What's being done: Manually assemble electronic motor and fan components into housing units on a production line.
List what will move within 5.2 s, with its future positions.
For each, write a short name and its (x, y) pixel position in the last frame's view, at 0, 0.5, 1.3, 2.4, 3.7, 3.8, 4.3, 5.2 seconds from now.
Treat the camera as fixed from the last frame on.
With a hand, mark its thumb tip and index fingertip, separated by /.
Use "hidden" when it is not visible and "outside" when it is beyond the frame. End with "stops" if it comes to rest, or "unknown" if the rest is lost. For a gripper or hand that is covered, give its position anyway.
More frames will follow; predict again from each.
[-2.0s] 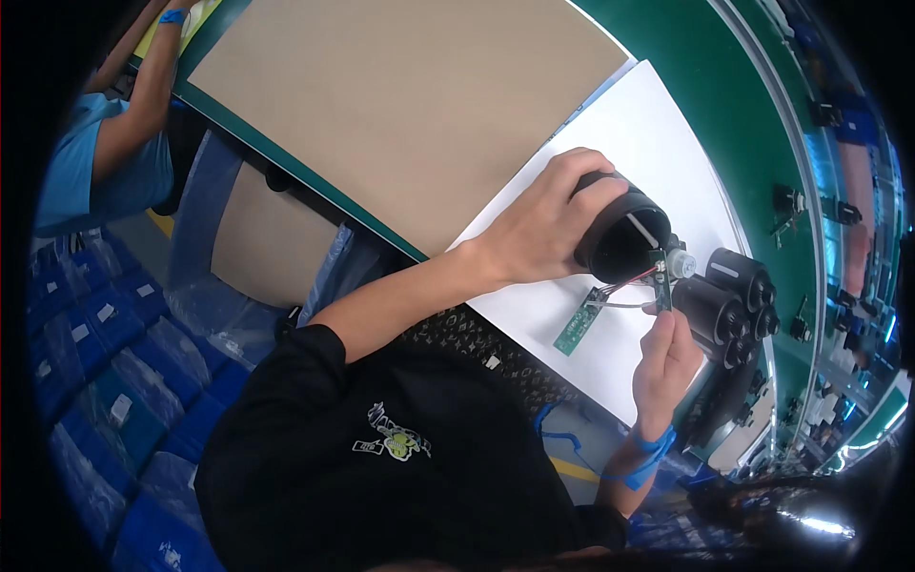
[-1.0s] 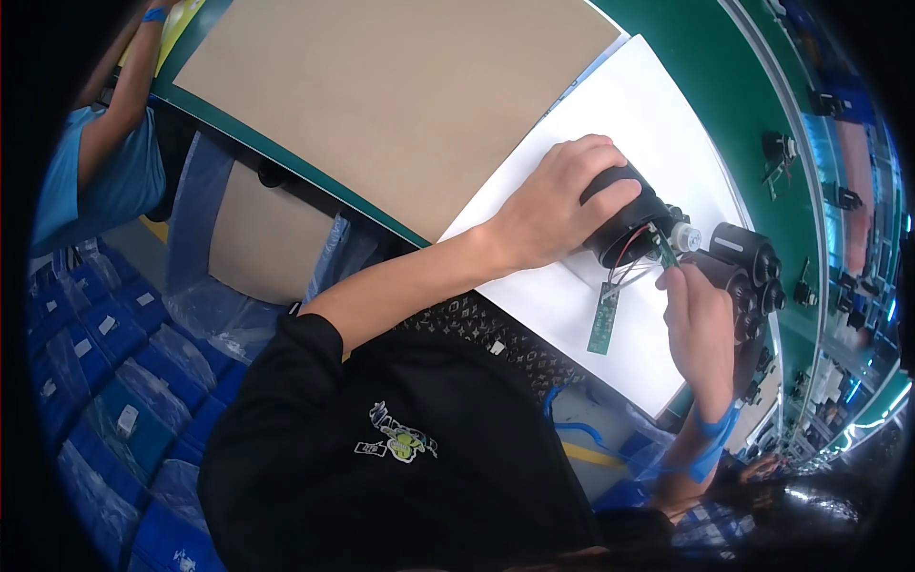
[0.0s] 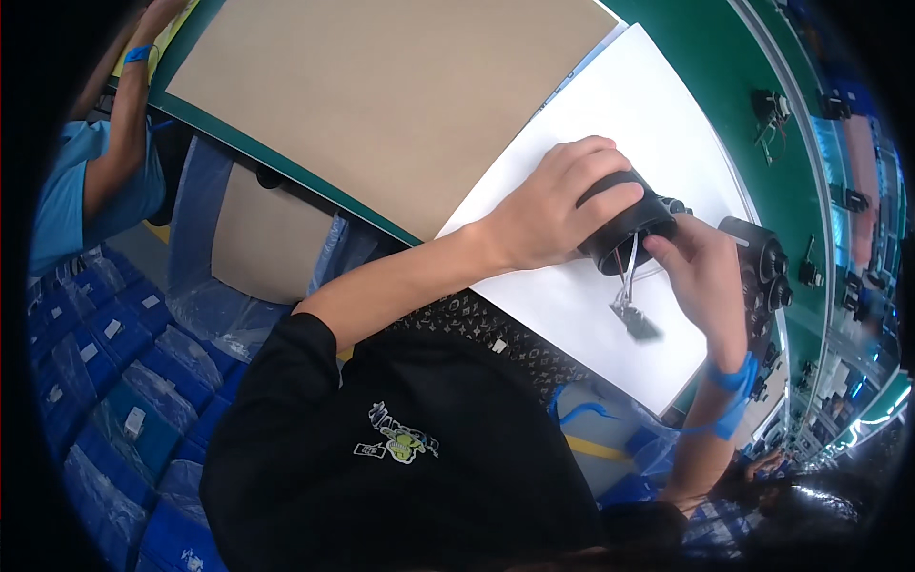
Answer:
black cylindrical housing: (626, 223) (620, 227) (628, 235) (625, 224) (624, 237) (624, 246) (631, 259) (623, 341)
motor assembly with wired circuit boards: (672, 214) (675, 233) (672, 255) (663, 263) (623, 329) (614, 335) (621, 320) (664, 342)
left hand: (607, 225)/(640, 193) (600, 235)/(631, 194) (602, 256)/(635, 197) (599, 255)/(641, 193) (604, 269)/(651, 217) (602, 280)/(655, 227) (597, 270)/(648, 229) (593, 307)/(620, 273)
right hand: (653, 239)/(663, 243) (644, 298)/(657, 250) (651, 308)/(667, 295) (656, 294)/(709, 213) (622, 279)/(668, 174) (613, 278)/(648, 163) (581, 331)/(649, 324) (611, 376)/(716, 312)

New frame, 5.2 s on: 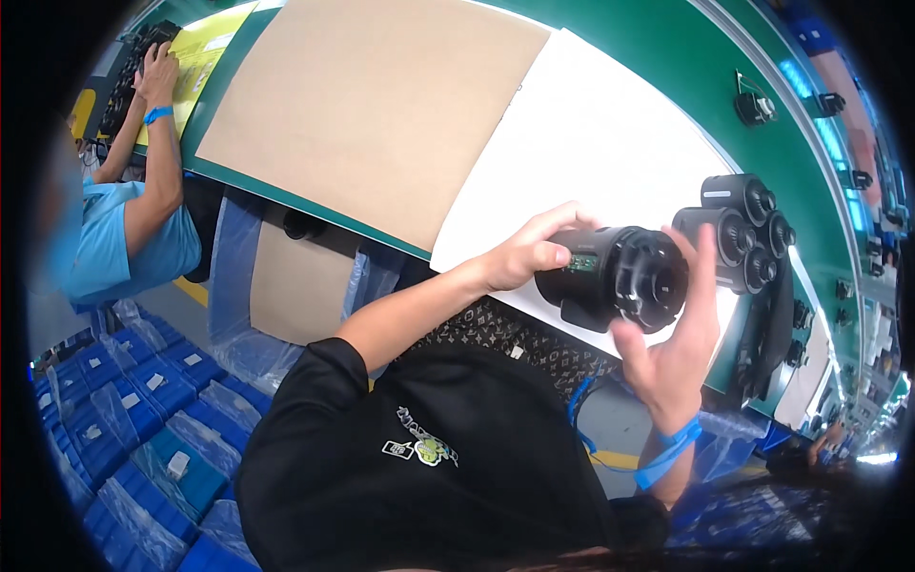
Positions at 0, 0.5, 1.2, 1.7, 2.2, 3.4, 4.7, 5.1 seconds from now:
black cylindrical housing: (593, 275) (655, 309) (657, 340) (672, 302) (639, 34) outside stops
motor assembly with wired circuit boards: (650, 279) (627, 308) (609, 318) (591, 335) hidden hidden hidden hidden
black cylindrical housing: (711, 235) (711, 235) (711, 235) (711, 235) (711, 235) (551, 96) (585, 103) (597, 123)
motor assembly with wired circuit boards: (753, 106) (753, 106) (753, 106) (753, 106) (753, 106) (665, 30) (650, 284) (650, 284)
left hand: (568, 258)/(601, 231) (626, 348)/(673, 292) (609, 376)/(651, 264) (579, 370)/(651, 276) (612, 72)/(656, 38) (563, 76)/(521, 36) (602, 138)/(575, 48) (596, 153)/(576, 60)
right hand: (598, 319)/(690, 231) (573, 345)/(634, 243) (568, 359)/(653, 265) (578, 360)/(677, 247) (707, 267)/(750, 211) (648, 39)/(692, 57) (687, 220)/(693, 197) (693, 186)/(690, 177)

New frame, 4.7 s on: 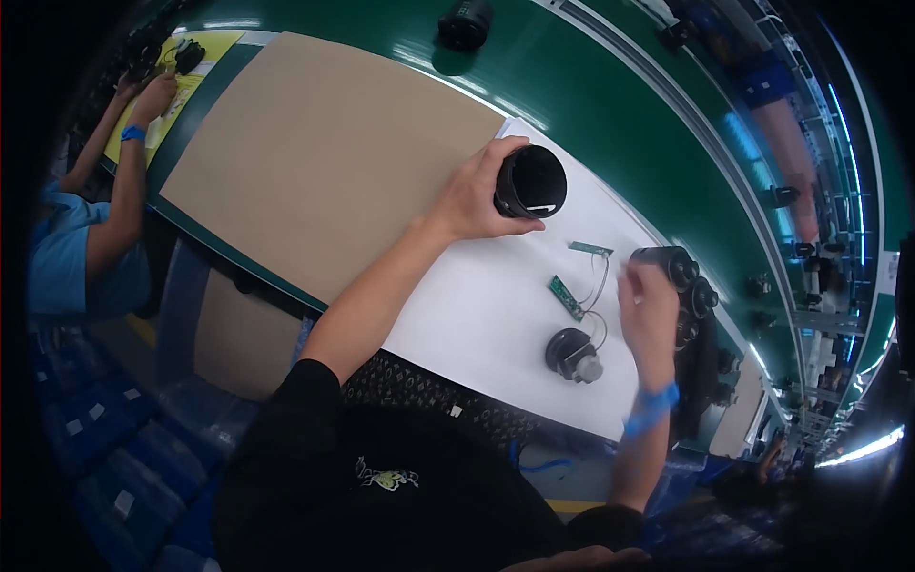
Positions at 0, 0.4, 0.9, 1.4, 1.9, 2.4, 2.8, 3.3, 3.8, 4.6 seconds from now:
black cylindrical housing: (529, 183) (535, 200) (559, 268) (573, 271) (573, 258) (591, 283) (605, 287) (614, 291) (615, 296) (633, 314)
motor assembly with wired circuit boards: (573, 352) (573, 353) (574, 351) (583, 353) (591, 358) (599, 367) (608, 371) (617, 374) (626, 379) (640, 391)
left hand: (539, 225)/(527, 141) (532, 238)/(526, 154) (540, 255)/(558, 233) (543, 287)/(587, 235) (552, 288)/(591, 223) (580, 309)/(613, 251) (596, 309)/(624, 257) (607, 309)/(637, 263) (607, 312)/(640, 276) (628, 330)/(662, 295)
right hand: (611, 295)/(618, 274) (619, 266)/(616, 258) (608, 269)/(610, 270) (656, 294)/(653, 291) (651, 323)/(648, 317) (645, 341)/(641, 339) (658, 344)/(653, 341) (664, 345)/(660, 343) (672, 341)/(672, 342) (658, 322)/(658, 322)

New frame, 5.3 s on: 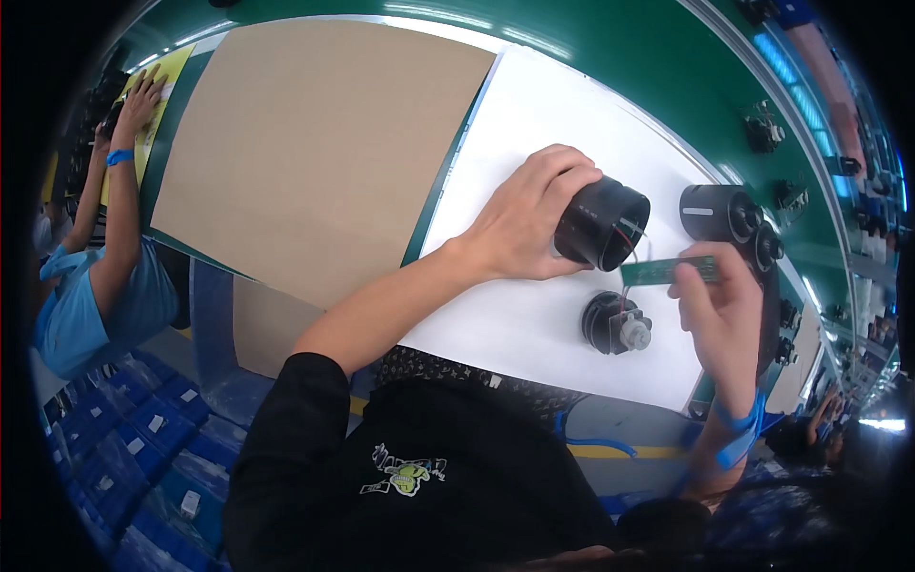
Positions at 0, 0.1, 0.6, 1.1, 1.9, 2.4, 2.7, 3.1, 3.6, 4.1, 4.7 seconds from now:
black cylindrical housing: (600, 223) (602, 225) (628, 232) (643, 240) (648, 237) (672, 256) (681, 267) (691, 272) (702, 279) (714, 312) (726, 331)
motor assembly with wired circuit boards: (616, 320) (616, 314) (633, 309) (646, 313) (657, 317) (677, 322) (682, 318) (685, 323) (711, 333) (765, 351) (773, 353)
left hand: (581, 250)/(603, 178) (585, 258)/(602, 181) (606, 257)/(624, 192) (616, 263)/(642, 205) (633, 274)/(660, 207) (654, 286)/(683, 221) (659, 291)/(695, 234) (665, 309)/(701, 243) (712, 300)/(685, 242) (730, 300)/(696, 284) (734, 312)/(723, 304)
right hand: (668, 274)/(672, 265) (686, 276)/(688, 265) (668, 294)/(674, 285) (683, 298)/(687, 289) (686, 300)/(687, 286) (718, 306)/(731, 239) (685, 294)/(700, 239) (708, 303)/(698, 271) (739, 350)/(713, 311) (775, 385)/(778, 308) (755, 375)/(782, 347)

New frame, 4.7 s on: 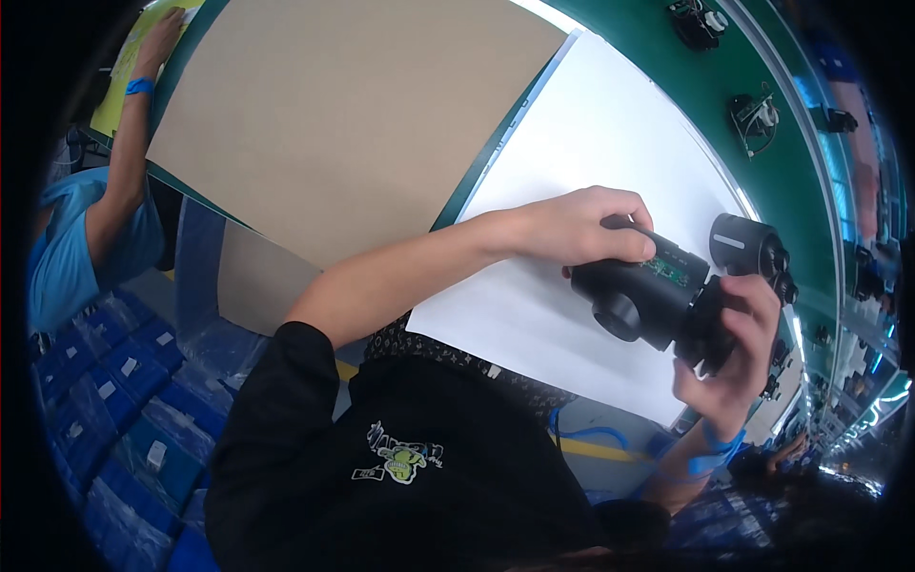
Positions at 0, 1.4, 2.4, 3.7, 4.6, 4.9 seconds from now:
black cylindrical housing: (639, 286) (724, 416) (757, 111) (722, 35) stops
motor assembly with wired circuit boards: (711, 326) (670, 375) hidden hidden hidden hidden
black cylindrical housing: (724, 299) (724, 299) (724, 299) (608, 137) (654, 173) (652, 171)
motor assembly with wired circuit boards: (753, 117) (753, 117) (753, 117) (633, 10) (694, 313) (702, 318)
left hand: (644, 250)/(638, 248) (667, 413)/(708, 318) (731, 134)/(772, 119) (639, 124)/(621, 71) (681, 221)/(705, 118) (666, 227)/(694, 145)
right hand: (679, 360)/(724, 313) (622, 379)/(740, 367) (736, 327)/(787, 297) (618, 33)/(644, 5) (717, 351)/(753, 323) (668, 254)/(674, 261)

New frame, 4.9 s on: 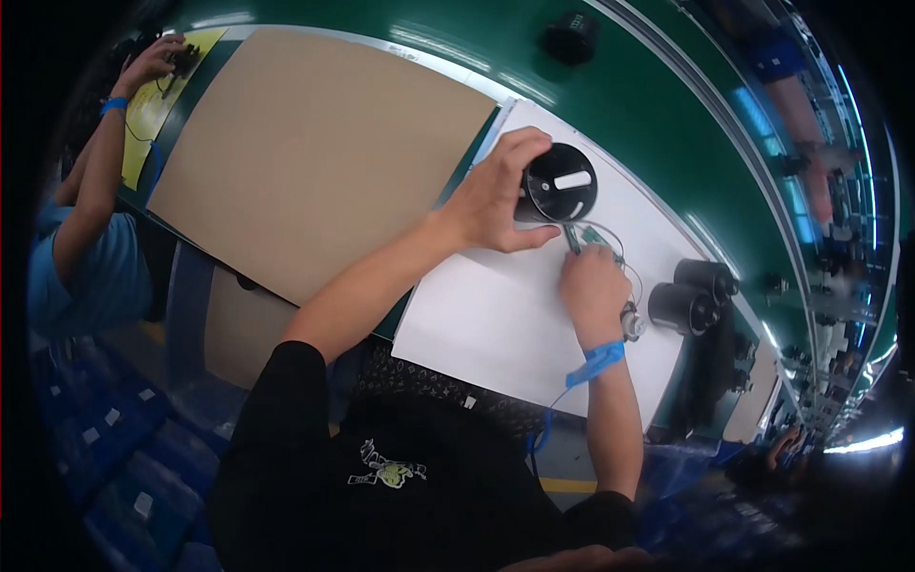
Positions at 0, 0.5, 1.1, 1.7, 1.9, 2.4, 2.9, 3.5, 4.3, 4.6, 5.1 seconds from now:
black cylindrical housing: (556, 184) (568, 192) (575, 249) (582, 249) (585, 254) (589, 263) (589, 248) (584, 241) (582, 254) (589, 265) (585, 267)
motor assembly with wired circuit boards: (626, 317) (618, 315) (584, 309) (598, 315) (598, 314) (603, 313) (594, 305) (593, 297) (590, 312) (589, 326) (586, 336)
left hand: (556, 229)/(556, 145) (560, 240)/(550, 141) (542, 286)/(568, 195) (546, 273)/(571, 199) (545, 274)/(576, 211) (549, 272)/(578, 215) (553, 265)/(583, 202) (557, 271)/(586, 208) (553, 286)/(590, 225) (554, 296)/(594, 234) (554, 317)/(598, 240)
right hand: (576, 259)/(585, 265) (650, 326)/(658, 304) (605, 285)/(592, 257) (629, 295)/(628, 289) (629, 294)/(630, 293) (605, 260)/(607, 251) (628, 314)/(620, 294) (616, 308)/(620, 298) (601, 303)/(626, 235) (604, 303)/(622, 244) (603, 299)/(623, 231)

